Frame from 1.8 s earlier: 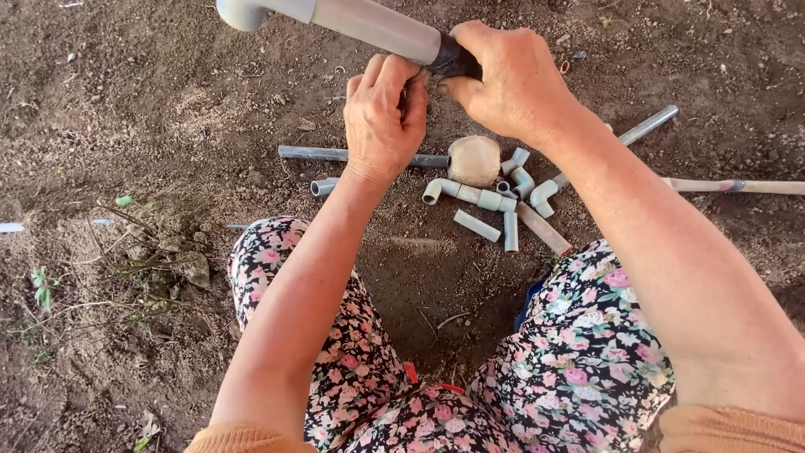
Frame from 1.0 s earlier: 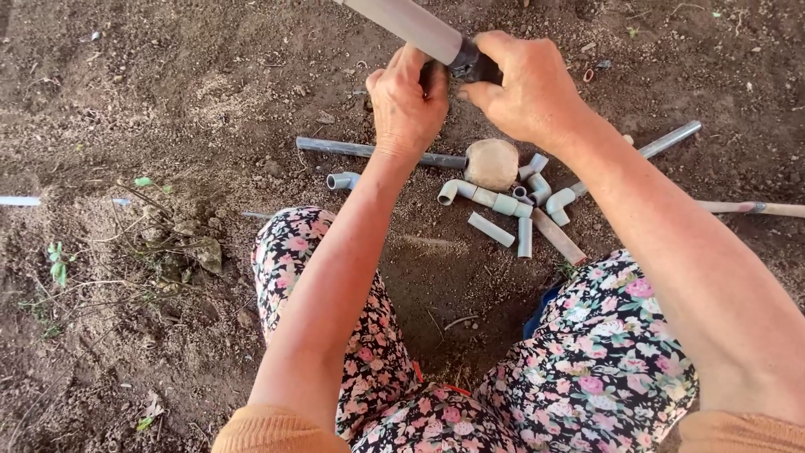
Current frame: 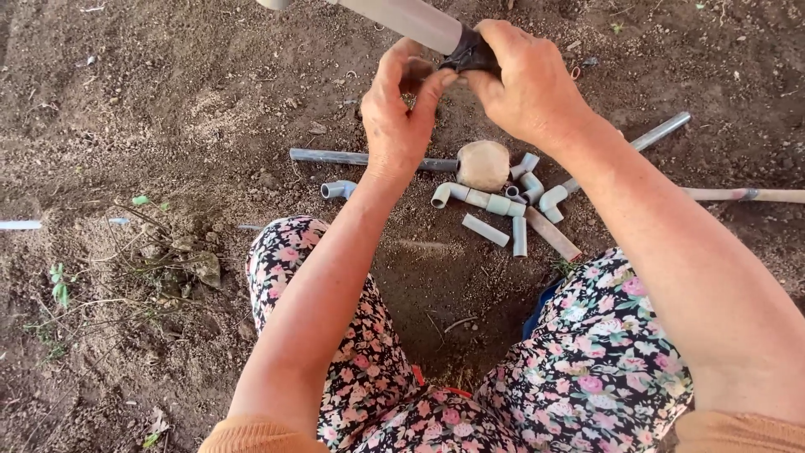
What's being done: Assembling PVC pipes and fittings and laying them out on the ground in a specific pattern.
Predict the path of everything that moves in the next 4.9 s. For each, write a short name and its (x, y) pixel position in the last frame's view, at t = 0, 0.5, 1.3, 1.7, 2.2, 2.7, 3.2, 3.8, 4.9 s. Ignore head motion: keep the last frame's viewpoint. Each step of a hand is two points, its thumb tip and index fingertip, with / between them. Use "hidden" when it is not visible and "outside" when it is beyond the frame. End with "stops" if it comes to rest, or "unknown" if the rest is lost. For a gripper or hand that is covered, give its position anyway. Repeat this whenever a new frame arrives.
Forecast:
gray PVC pipe with elbow: (371, 6) (361, 12) (370, 18) (333, 35) (339, 44) (352, 76) (342, 57) (343, 69) (352, 131)
dark pipe with coupling: (484, 55) (481, 68) (470, 78) (469, 88) (468, 95) (499, 131) (486, 127) (473, 123) hidden
black rubber strip: (463, 53) (463, 61) (446, 74) (445, 85) (443, 85) (449, 86) (442, 80) (428, 122) (444, 112)
left hand: (451, 74)/(422, 45) (438, 76)/(439, 75) (417, 79)/(419, 58) (391, 77)/(396, 76) (400, 104)/(405, 72) (448, 122)/(445, 65) (417, 86)/(419, 68) (420, 101)/(416, 76) (432, 92)/(436, 78)
right hand: (469, 75)/(480, 54) (461, 95)/(472, 60) (465, 104)/(467, 92) (454, 118)/(450, 101) (450, 135)/(442, 96) (453, 62)/(464, 88) (446, 110)/(446, 106) (458, 155)/(462, 96) (444, 153)/(445, 149)

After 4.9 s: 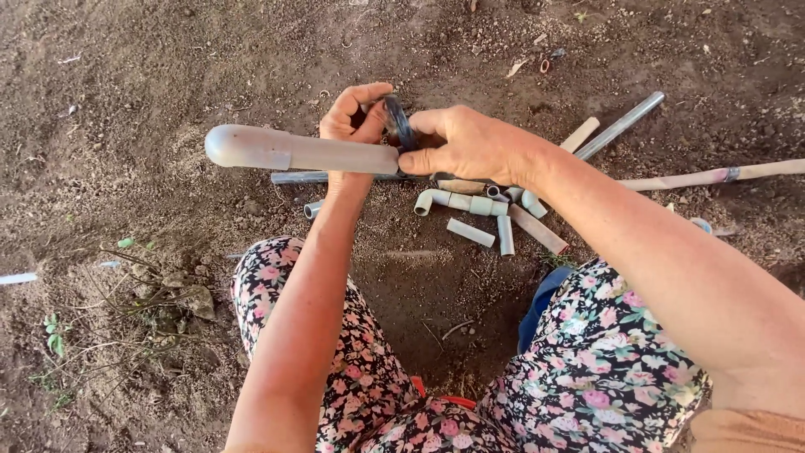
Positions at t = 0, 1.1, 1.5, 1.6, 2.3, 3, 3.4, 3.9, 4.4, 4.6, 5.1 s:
gray PVC pipe with elbow: (302, 154) (286, 155) (316, 104) (327, 88) (306, 178) (325, 115) (321, 107) (304, 107) (312, 103) (331, 111) (330, 115)
dark pipe with coupling: hidden (419, 163) (437, 130) (448, 121) (419, 176) (491, 164) (478, 149) (470, 155) (476, 156) stops
black rubber strip: (399, 123) (391, 162) (407, 163) (417, 152) (385, 143) (425, 128) (420, 102) (387, 172) (408, 124) (427, 130) (416, 102)
left hand: (385, 104)/(387, 89) (351, 110)/(377, 124) (391, 128)/(404, 144) (399, 140)/(427, 143) (363, 112)/(360, 105) (424, 145)/(416, 108) (405, 124)/(412, 103) (376, 122)/(379, 105) (393, 122)/(395, 103) (416, 133)/(413, 110) (410, 124)/(401, 107)
right hand: (401, 166)/(404, 161) (413, 199)/(415, 141) (429, 162)/(436, 130) (440, 155)/(442, 123) (436, 201)/(407, 171) (439, 154)/(422, 136) (422, 96)/(425, 84) (411, 267)/(383, 285) (421, 83)/(422, 95) (423, 81)/(414, 126) (414, 70)/(410, 57)

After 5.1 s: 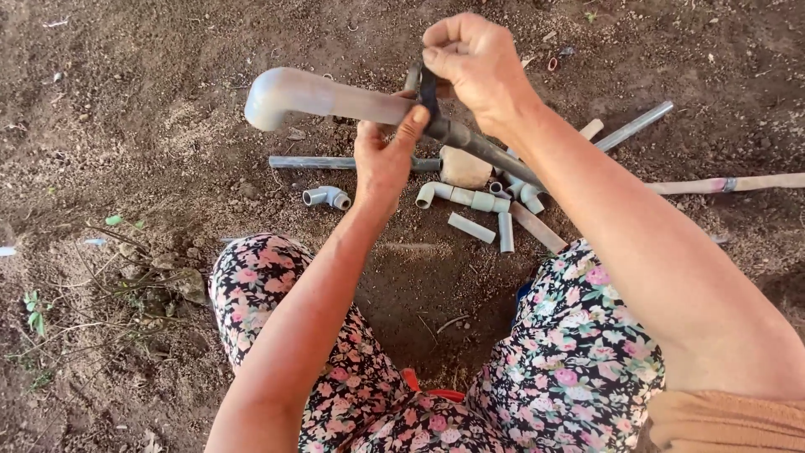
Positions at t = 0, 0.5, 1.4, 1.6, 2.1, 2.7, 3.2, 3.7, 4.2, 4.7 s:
gray PVC pipe with elbow: (337, 99) (311, 91) (310, 91) (315, 93) (331, 95) (339, 96) (333, 95) (336, 92) (339, 91) (326, 84)
dark pipe with coupling: (487, 150) (477, 144) (476, 146) (431, 126) (434, 130) (438, 133) (432, 127) (431, 133) (442, 130) (447, 125)
black rubber strip: (428, 91) (394, 125) (428, 293) (439, 307) stops
left hand: (420, 113)/(410, 95) (388, 108)/(389, 91) (391, 100)/(389, 92) (394, 108)/(394, 97) (410, 100)/(403, 107) (422, 119)/(420, 109) (404, 107)/(393, 85) (412, 114)/(403, 98) (417, 112)/(415, 93) (402, 95)/(401, 78)
right hand: (427, 57)/(425, 43) (408, 190)/(390, 188) (418, 256)/(416, 262) (438, 147)/(436, 104) (435, 155)/(442, 129) (442, 152)/(437, 131) (443, 158)/(434, 131) (442, 155)/(437, 136) (449, 161)/(442, 134) (458, 155)/(446, 133)

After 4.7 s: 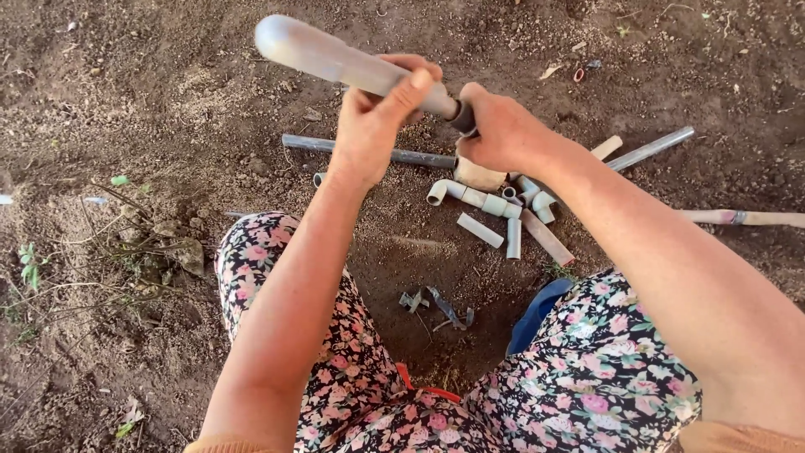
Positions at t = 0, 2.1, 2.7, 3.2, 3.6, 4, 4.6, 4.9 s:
gray PVC pipe with elbow: (352, 67) hidden (312, 110) (339, 59) (324, 47) (338, 49) (353, 58) (342, 57)
dark pipe with coupling: (465, 120) (532, 138) (472, 106) (434, 124) (428, 108) (433, 113) (450, 128) (447, 124)
right hand: (473, 151)/(464, 128) (491, 117)/(499, 73) (474, 136)/(469, 104) (437, 156)/(445, 126) (428, 143)/(440, 114) (437, 148)/(447, 119) (462, 158)/(453, 132) (454, 157)/(450, 139)

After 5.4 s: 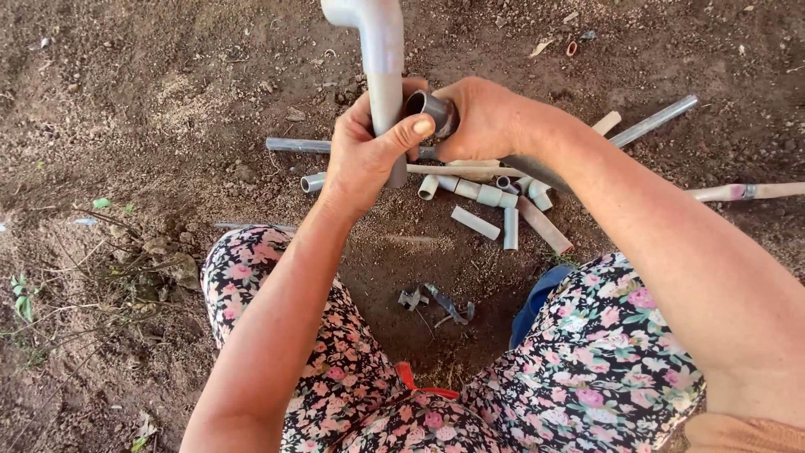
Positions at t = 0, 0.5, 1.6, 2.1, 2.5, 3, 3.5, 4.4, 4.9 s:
gray PVC pipe with elbow: (384, 69) (283, 73) (312, 79) (323, 87) (314, 114) (298, 128) (275, 195) (363, 233) (367, 219)
dark pipe with coupling: (443, 118) (423, 122) (425, 128) (431, 133) (425, 133) (422, 144) (415, 183) (475, 219) (480, 206)
left hand: (426, 123)/(421, 87) (309, 78)/(326, 76) (394, 116)/(377, 81) (402, 123)/(383, 87) (417, 131)/(397, 98) (389, 133)/(373, 114) (331, 177)/(320, 176) (409, 234)/(405, 236) (415, 220)/(404, 224)
right hand: (441, 161)/(429, 143) (414, 155)/(417, 116) (412, 158)/(432, 128) (415, 164)/(434, 136) (412, 169)/(429, 131) (436, 175)/(429, 132) (492, 165)/(494, 131) (496, 191)/(499, 168) (483, 195)/(480, 163)

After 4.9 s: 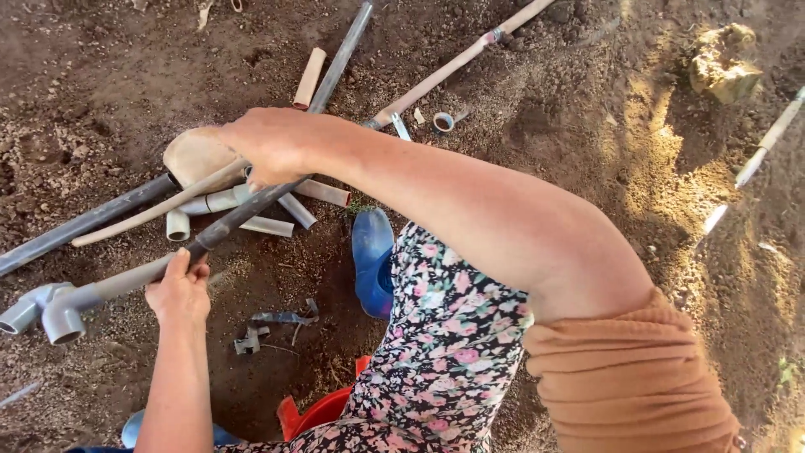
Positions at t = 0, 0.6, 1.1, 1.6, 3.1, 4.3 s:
gray PVC pipe with elbow: (111, 287) (111, 256) (87, 260) (126, 268) (134, 246) (145, 235)
dark pipe with coupling: (258, 201) (240, 207) (209, 185) (228, 203) (224, 207) hidden
left hand: (187, 250)/(175, 261) (218, 219)/(196, 219) (182, 218)/(184, 206) (226, 217)/(197, 201) (196, 221)/(209, 204) (270, 261)/(269, 244)
right hand: (252, 199)/(225, 161) (260, 235)/(226, 197) (215, 226)/(213, 181) (236, 240)/(234, 202) (226, 212)/(209, 198) (223, 199)/(179, 181)

